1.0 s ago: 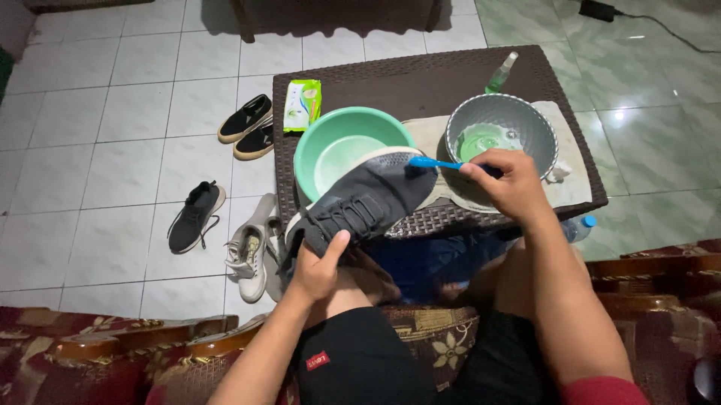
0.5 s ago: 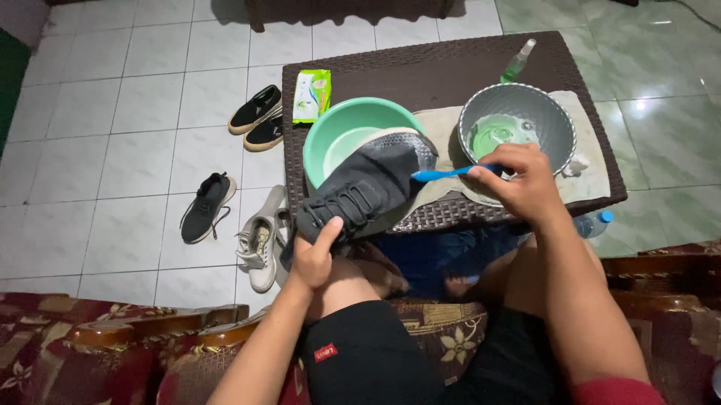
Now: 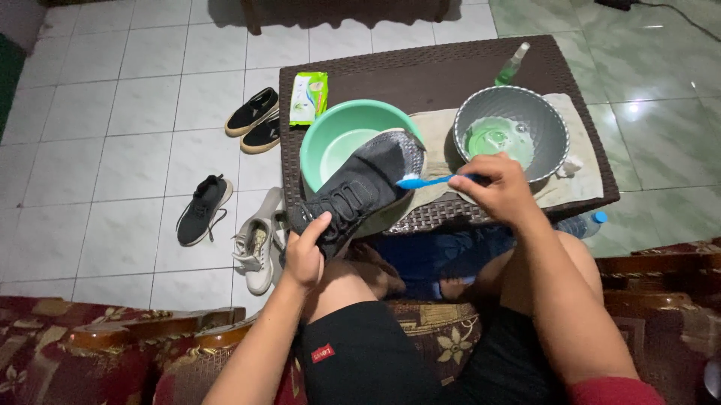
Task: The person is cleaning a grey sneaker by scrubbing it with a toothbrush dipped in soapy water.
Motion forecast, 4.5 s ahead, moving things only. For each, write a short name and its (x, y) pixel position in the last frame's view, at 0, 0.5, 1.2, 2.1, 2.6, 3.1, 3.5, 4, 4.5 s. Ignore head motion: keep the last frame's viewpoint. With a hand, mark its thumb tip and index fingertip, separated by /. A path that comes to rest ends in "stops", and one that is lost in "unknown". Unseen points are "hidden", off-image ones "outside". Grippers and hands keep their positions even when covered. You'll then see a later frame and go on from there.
grey sneaker with white sole: (355, 191) (353, 188) (351, 184) (342, 191) (342, 193) (340, 190) (338, 180) (335, 177) (345, 195)
blue toothbrush: (435, 181) (437, 169) (434, 150) (409, 159) (423, 149) (415, 171) (409, 173) (402, 175) (398, 187)
left hand: (325, 214)/(329, 198) (326, 211)/(330, 197) (334, 214)/(333, 196) (350, 216)/(353, 202) (343, 214)/(349, 199) (337, 204)/(342, 190) (321, 206)/(318, 189) (326, 207)/(328, 192) (357, 223)/(352, 209)
right hand: (448, 179)/(456, 179) (448, 172)/(452, 177) (449, 162)/(453, 167) (423, 174)/(428, 171) (438, 166)/(441, 173) (430, 183)/(436, 192) (427, 185)/(432, 195) (420, 189)/(435, 207) (408, 196)/(421, 213)

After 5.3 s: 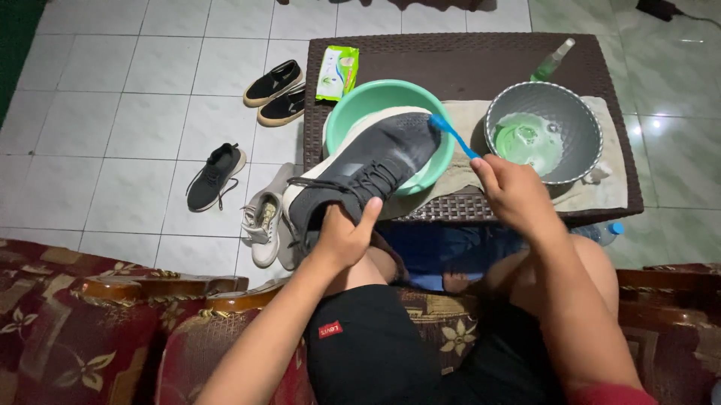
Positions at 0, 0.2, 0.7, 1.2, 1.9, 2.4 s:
blue toothbrush: (460, 141) (422, 154) (436, 142) (428, 155) (405, 181) (411, 176)
left hand: (379, 194)/(379, 187) (390, 205)/(374, 208) (394, 218)/(376, 237) (391, 225)/(371, 242) (391, 220)/(372, 234) (396, 227)/(368, 250)
right hand: (475, 162)/(484, 184) (436, 174)/(443, 193) (441, 168)/(443, 186) (433, 182)/(434, 194) (417, 193)/(429, 208) (421, 190)/(434, 218)

